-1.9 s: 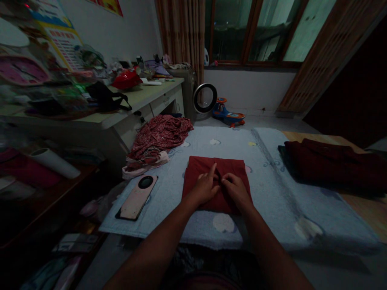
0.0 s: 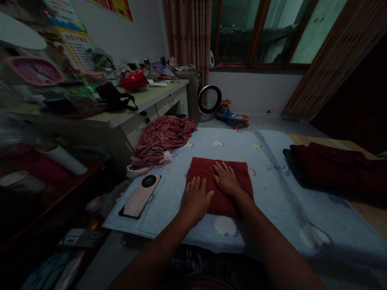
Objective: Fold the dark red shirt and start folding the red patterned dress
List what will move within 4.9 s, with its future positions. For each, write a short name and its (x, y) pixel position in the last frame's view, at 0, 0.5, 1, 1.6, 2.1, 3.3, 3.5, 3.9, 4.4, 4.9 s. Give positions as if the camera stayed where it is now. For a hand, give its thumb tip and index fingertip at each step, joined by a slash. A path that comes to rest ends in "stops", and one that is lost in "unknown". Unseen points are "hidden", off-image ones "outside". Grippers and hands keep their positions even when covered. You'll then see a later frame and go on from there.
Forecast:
left hand: (212, 192)/(206, 179) (214, 187)/(204, 174) (212, 173)/(212, 164) (195, 170)/(191, 160) (217, 168)/(221, 161) (223, 180)/(226, 171) unknown
right hand: (216, 176)/(213, 166) (216, 176)/(213, 166) (215, 176)/(213, 166) (215, 176)/(213, 165) (221, 174)/(221, 160) (228, 183)/(226, 170) (225, 185)/(226, 173) (230, 182)/(233, 172) (237, 184)/(238, 172) (233, 192)/(233, 180)

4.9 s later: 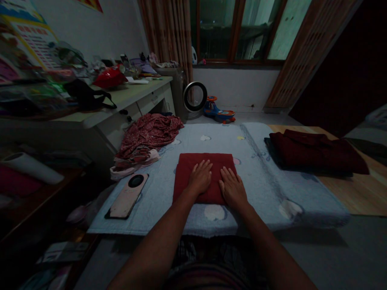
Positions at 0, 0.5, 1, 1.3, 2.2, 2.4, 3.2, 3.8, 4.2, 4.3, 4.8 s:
left hand: (210, 173)/(212, 164) (210, 172)/(212, 164) (204, 171)/(208, 159) (203, 171)/(208, 163) (202, 200)/(205, 195) (201, 203)/(205, 195) (203, 199)/(205, 194) (198, 195)/(204, 188) (198, 187)/(201, 177) (198, 185)/(201, 176) (201, 179)/(200, 167)
right hand: (220, 181)/(220, 170) (227, 175)/(226, 168) (211, 170)/(209, 162) (211, 170)/(208, 162) (212, 188)/(206, 186) (212, 198)/(206, 196) (208, 196)/(205, 196) (208, 180)/(203, 173) (204, 176)/(201, 170) (203, 174)/(201, 170) (206, 171)/(203, 164)

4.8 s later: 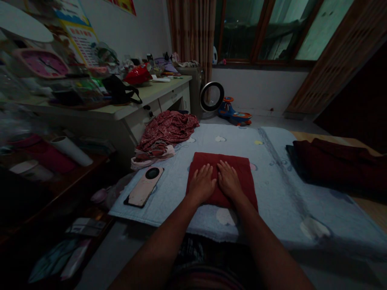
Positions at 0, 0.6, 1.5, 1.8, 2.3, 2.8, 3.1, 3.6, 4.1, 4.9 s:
left hand: (215, 180)/(214, 168) (208, 171)/(204, 165) (207, 159)/(202, 152) (211, 160)/(210, 151) (223, 170)/(224, 160) (224, 170)/(225, 161) (224, 170)/(224, 161) (225, 178)/(225, 167) stops
right hand: (220, 173)/(217, 165) (221, 173)/(218, 165) (220, 173)/(220, 162) (222, 173)/(226, 160) (226, 165)/(223, 159) (242, 165)/(245, 159) (234, 171)/(234, 162) (231, 175)/(229, 166) (230, 186)/(230, 174) (227, 201)/(231, 180)

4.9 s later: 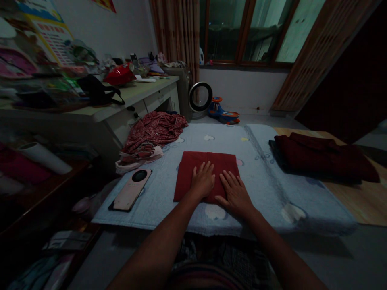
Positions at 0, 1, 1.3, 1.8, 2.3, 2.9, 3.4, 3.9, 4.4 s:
left hand: (214, 175)/(214, 165) (204, 196)/(209, 184) (203, 197)/(208, 185) (203, 198)/(208, 185) (205, 198)/(210, 185) (203, 200)/(208, 187) (207, 192)/(210, 184) (206, 194)/(211, 181) (205, 172)/(210, 166)
right hand: (216, 197)/(219, 176) (211, 198)/(215, 183) (211, 200)/(214, 183) (219, 200)/(214, 185) (213, 199)/(214, 186) (212, 193)/(214, 186) (210, 194)/(205, 177) (214, 183)/(206, 172) (216, 165)/(210, 160)

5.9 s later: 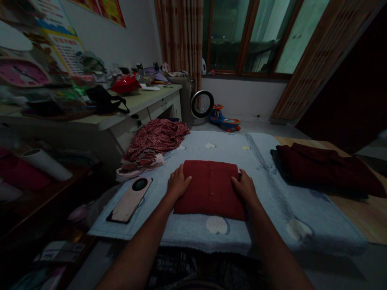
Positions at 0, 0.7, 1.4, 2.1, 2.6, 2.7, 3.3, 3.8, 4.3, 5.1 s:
dark red shirt: (210, 188) (210, 187) (221, 147) (213, 186) (211, 190) stops
left hand: (190, 176)/(183, 164) (197, 170)/(196, 169) (201, 142)/(197, 130) (182, 197)/(191, 190) (203, 211)/(210, 200) (202, 212)/(210, 209) (235, 197)/(230, 180) unknown
right hand: (232, 176)/(237, 168) (229, 174)/(229, 171) (242, 149)/(241, 140) (246, 204)/(240, 193) (248, 204)/(239, 197) (249, 206)/(241, 203) (244, 192)/(244, 195) (246, 193)/(245, 192) (246, 192)/(245, 187) (244, 184)/(240, 180)

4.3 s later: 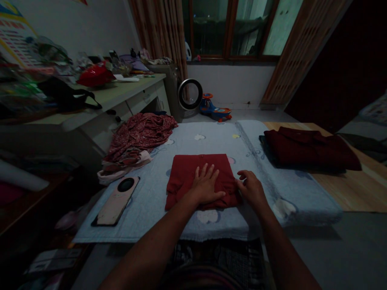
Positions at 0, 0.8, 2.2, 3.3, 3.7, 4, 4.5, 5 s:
left hand: (225, 194)/(219, 171) (225, 196)/(219, 170) (167, 192)/(172, 190) (170, 196)/(176, 197) (164, 199)/(174, 196) (170, 195)/(172, 197) (197, 171)/(198, 161) (200, 176)/(195, 163)
right hand: (235, 180)/(234, 175) (233, 173)/(229, 169) (189, 200)/(181, 196) (191, 199)/(185, 196) (189, 203)/(183, 198) (185, 204)/(180, 199) (205, 167)/(204, 157) (204, 170)/(210, 159)

